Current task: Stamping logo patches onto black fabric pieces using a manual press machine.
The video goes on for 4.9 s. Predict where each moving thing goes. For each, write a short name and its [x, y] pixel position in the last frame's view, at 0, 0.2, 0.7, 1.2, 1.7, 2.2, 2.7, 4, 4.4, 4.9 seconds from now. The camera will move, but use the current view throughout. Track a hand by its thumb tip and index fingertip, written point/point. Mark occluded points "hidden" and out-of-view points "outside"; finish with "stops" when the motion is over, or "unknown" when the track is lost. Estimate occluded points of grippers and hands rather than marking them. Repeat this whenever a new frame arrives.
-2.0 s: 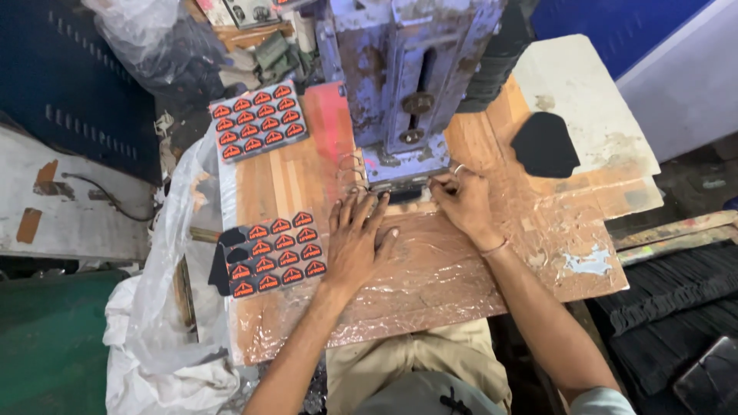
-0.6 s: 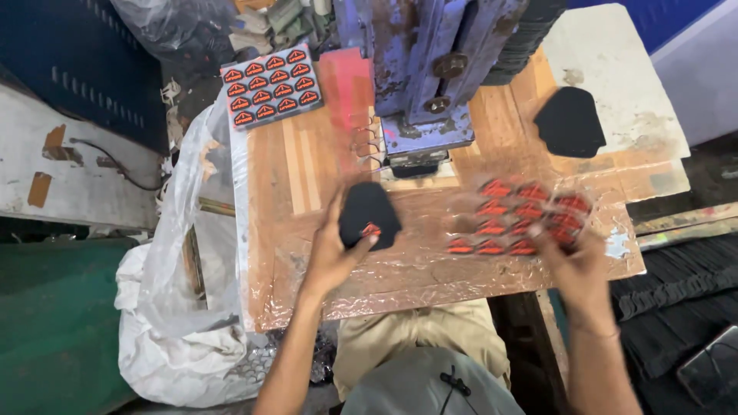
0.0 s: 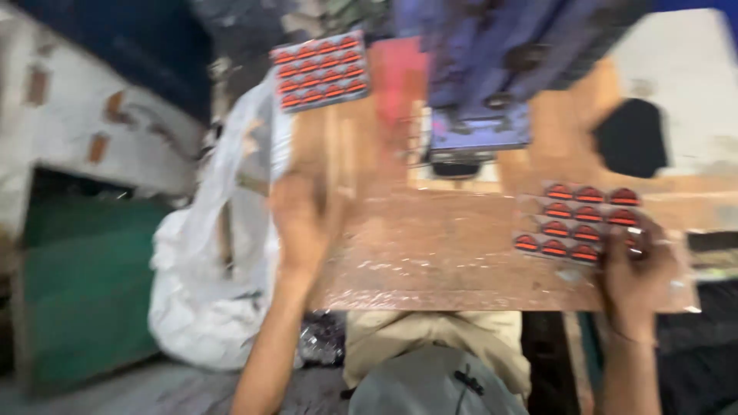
clear sheet of red logo patches: [577, 222] [603, 232] [617, 236] [617, 236] [617, 236] [603, 232] [473, 214] [525, 137] [513, 140] [513, 140]
clear sheet with few red logo patches: [420, 138] [420, 138] [429, 184] [316, 198] [310, 201] [310, 201] [310, 201] [310, 201] [251, 240] [409, 225]
black fabric piece: [455, 169] [461, 164] [425, 185] [316, 212] [312, 213] [312, 213] [312, 213] [312, 213] [250, 253] [426, 231]
black fabric piece: [631, 138] [631, 138] [623, 135] [468, 222] [456, 172] [456, 171] [461, 162] [450, 170] stops
left hand: [344, 192]/[317, 163] [447, 192]/[464, 169] [409, 221]/[425, 205] [328, 249]/[327, 222] [443, 212]/[439, 173] [441, 206]/[437, 173] [439, 213]/[438, 184] [433, 214]/[424, 174] [262, 259]/[249, 244] [356, 187]/[347, 165]
right hand: [618, 231]/[628, 216] [640, 234]/[660, 214] [626, 166]/[630, 142] [473, 297]/[477, 258] [477, 207]/[480, 169] [588, 238]/[622, 234] [510, 231]/[508, 213] [528, 157]/[530, 138] [527, 251]/[523, 234] [452, 216]/[449, 207]

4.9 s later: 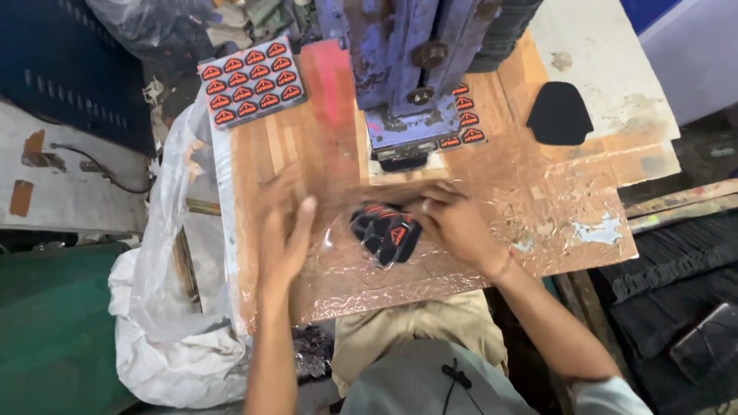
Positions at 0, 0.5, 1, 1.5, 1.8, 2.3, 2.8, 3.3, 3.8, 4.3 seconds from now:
clear sheet of red logo patches: [460, 121] [460, 121] [460, 121] [463, 139] [404, 176] [290, 213] [281, 220] stops
clear sheet with few red logo patches: [371, 231] [448, 211] [506, 196] [546, 214] [546, 214] [546, 214] [546, 214] [572, 219] [388, 202] [386, 193]
black fabric piece: [389, 234] [389, 247] [196, 256] hidden hidden hidden hidden hidden hidden hidden
black fabric piece: [404, 161] [404, 161] [404, 161] [406, 166] [367, 179] [240, 241] stops
black fabric piece: [559, 114] [559, 114] [559, 114] [559, 114] [560, 129] [423, 194] [414, 168] [415, 166] [411, 162] [410, 168]
left hand: [313, 199]/[303, 178] [396, 224]/[383, 235] [267, 235]/[249, 207] [408, 167]/[391, 130] [378, 203]/[352, 147] [308, 231]/[264, 197] [407, 208]/[391, 167] [408, 211]/[395, 173] [404, 210]/[395, 173] [391, 208]/[393, 173]
right hand: [414, 215]/[409, 207] [466, 346]/[460, 344] [549, 206]/[553, 200] [578, 198]/[601, 169] [570, 160]/[577, 167] [428, 273]/[439, 220] [427, 202]/[430, 166] [608, 223]/[636, 218] [441, 206]/[433, 198] [426, 187]/[429, 165]

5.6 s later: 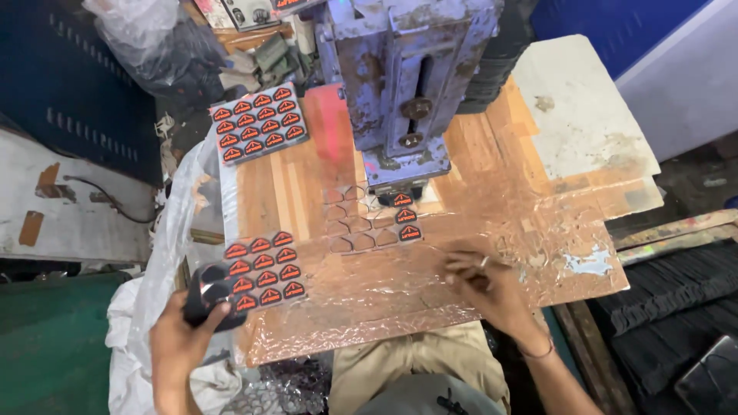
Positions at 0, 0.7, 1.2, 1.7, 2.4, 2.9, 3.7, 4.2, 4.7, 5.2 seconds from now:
clear sheet of red logo patches: [254, 274] [370, 337] [534, 215] [517, 216] [543, 217] [543, 217] [543, 217] [587, 255] [414, 213] [417, 210]
clear sheet with few red logo patches: [371, 218] [371, 218] [371, 218] [371, 218] [334, 254] [259, 278] [265, 275] stops
black fabric piece: [212, 299] [355, 244] [244, 275] hidden hidden hidden hidden hidden hidden hidden
black fabric piece: [399, 196] [399, 196] [399, 196] [399, 196] [325, 205] [265, 230] stops
black fabric piece: hidden hidden hidden hidden [493, 18] [418, 239] [399, 193] [402, 197] stops
left hand: [226, 306]/[198, 293] [361, 257]/[334, 227] [223, 297]/[176, 270] [360, 209]/[326, 168] [334, 233]/[310, 189] [269, 261]/[252, 219] [393, 237]/[384, 202] [392, 239]/[383, 205] [378, 239]/[381, 209] [377, 230]/[379, 203]
right hand: [455, 279]/[453, 258] [390, 348]/[396, 346] [556, 227]/[582, 201] [548, 213]/[565, 194] [488, 58]/[493, 28] [451, 292]/[453, 265] [417, 225]/[419, 199] [622, 269]/[630, 275] [445, 212]/[456, 186] [446, 209]/[460, 183]

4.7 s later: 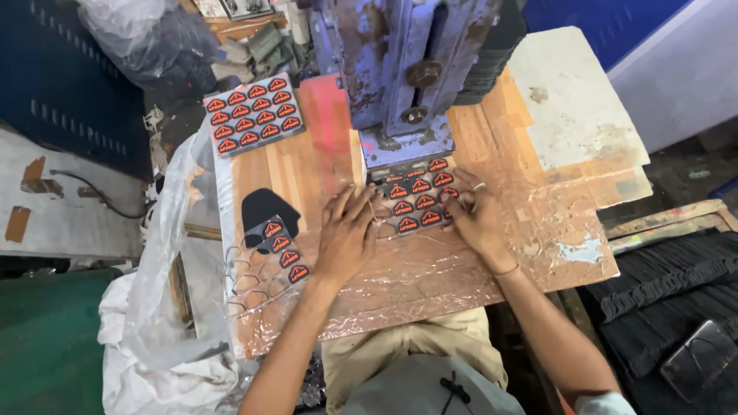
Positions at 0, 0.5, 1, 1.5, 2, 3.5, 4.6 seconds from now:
clear sheet of red logo patches: [413, 199] [416, 196] [414, 200] [414, 200] [414, 200] [395, 203] [269, 268]
clear sheet with few red logo patches: [268, 266] [268, 266] [268, 266] [348, 308] [365, 338] [542, 213] [542, 213]
black fabric piece: [269, 219] [269, 219] [269, 219] [351, 266] [370, 241] hidden hidden
black fabric piece: [398, 187] [400, 185] [398, 186] [398, 186] [398, 186] [351, 171] [245, 233]
black fabric piece: hidden hidden hidden hidden hidden [499, 6] [398, 182]
left hand: [377, 226]/[379, 196] [376, 217]/[378, 189] [336, 220]/[323, 189] [362, 279]/[348, 249] [373, 230]/[371, 219] [370, 195]/[347, 155] [394, 220]/[381, 182]
right hand: [444, 198]/[455, 171] [445, 195]/[459, 168] [466, 220]/[477, 190] [408, 281]/[405, 256] [381, 365]/[377, 353] [489, 48]/[496, 14] [417, 216]/[415, 176]

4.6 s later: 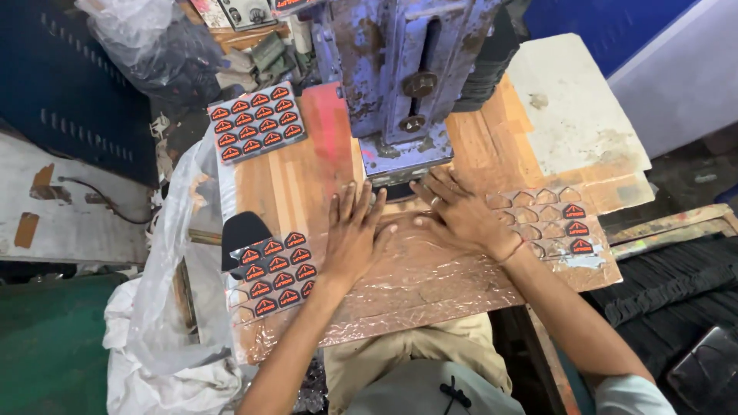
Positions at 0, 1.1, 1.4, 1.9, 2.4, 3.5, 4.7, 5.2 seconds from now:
clear sheet of red logo patches: [271, 277] [271, 277] [271, 277] [271, 277] [271, 277] [370, 270] [498, 245] [538, 224]
clear sheet with few red logo patches: [542, 225] [379, 234] [372, 205] [370, 198] [369, 196] [363, 199] [363, 199] [370, 191]
black fabric piece: [246, 242] [246, 242] [246, 242] [246, 242] [246, 242] [353, 240] hidden hidden
left hand: [394, 228]/[381, 190] [388, 234]/[380, 199] [384, 231]/[380, 198] [386, 231]/[380, 198] [388, 228]/[381, 192] [358, 244]/[357, 245] [208, 273]/[154, 269] [388, 209]/[398, 188]
right hand: [417, 224]/[415, 185] [432, 233]/[422, 218] [418, 209]/[413, 190] [420, 209]/[415, 191] [415, 210]/[415, 192] [407, 254]/[406, 245] [541, 218]/[545, 207] [558, 150]/[581, 119]

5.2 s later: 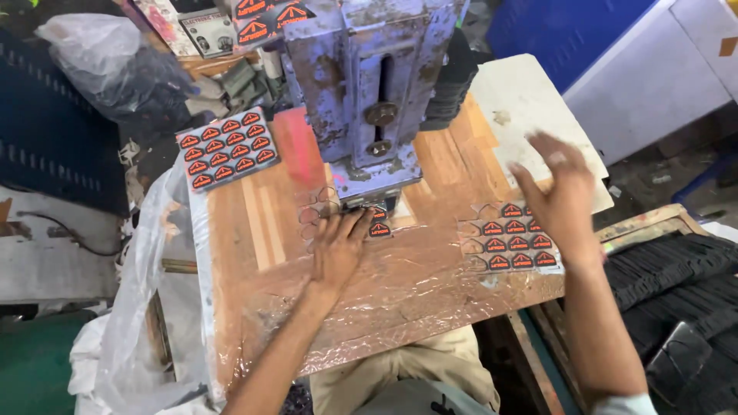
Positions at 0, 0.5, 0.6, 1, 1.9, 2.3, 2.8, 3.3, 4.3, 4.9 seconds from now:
clear sheet of red logo patches: [510, 239] [510, 239] [510, 239] [510, 239] [516, 235] [441, 236] [387, 213] [388, 214] [383, 221] [383, 221]
clear sheet with few red logo patches: [344, 216] [299, 285] [261, 282] [240, 286] [240, 286] [240, 286] [240, 286] [240, 286] [334, 324] [435, 337]
black fabric piece: [371, 207] [324, 252] [275, 251] [255, 254] [255, 254] [255, 254] [255, 254] [255, 254] [342, 290] [325, 291]
black fabric piece: hidden [447, 67] [450, 78] [382, 231] [374, 213] [375, 210] [377, 209] [376, 212] [368, 218] [368, 218]
left hand: [363, 232]/[371, 211] [313, 314]/[322, 274] [291, 306]/[279, 268] [342, 273]/[314, 235] [368, 253]/[353, 219] [366, 251]/[355, 218] [361, 248]/[353, 217] [361, 248]/[354, 216] [334, 258]/[330, 267] [363, 299]/[358, 292]
right hand: [512, 166]/[529, 138] [448, 84]/[449, 77] [476, 114]/[477, 108] [400, 298]/[399, 251] [530, 242]/[574, 217] [475, 252]/[467, 250] [418, 210]/[416, 183] [419, 214]/[420, 188] [356, 293]/[350, 271] [448, 313]/[446, 317]

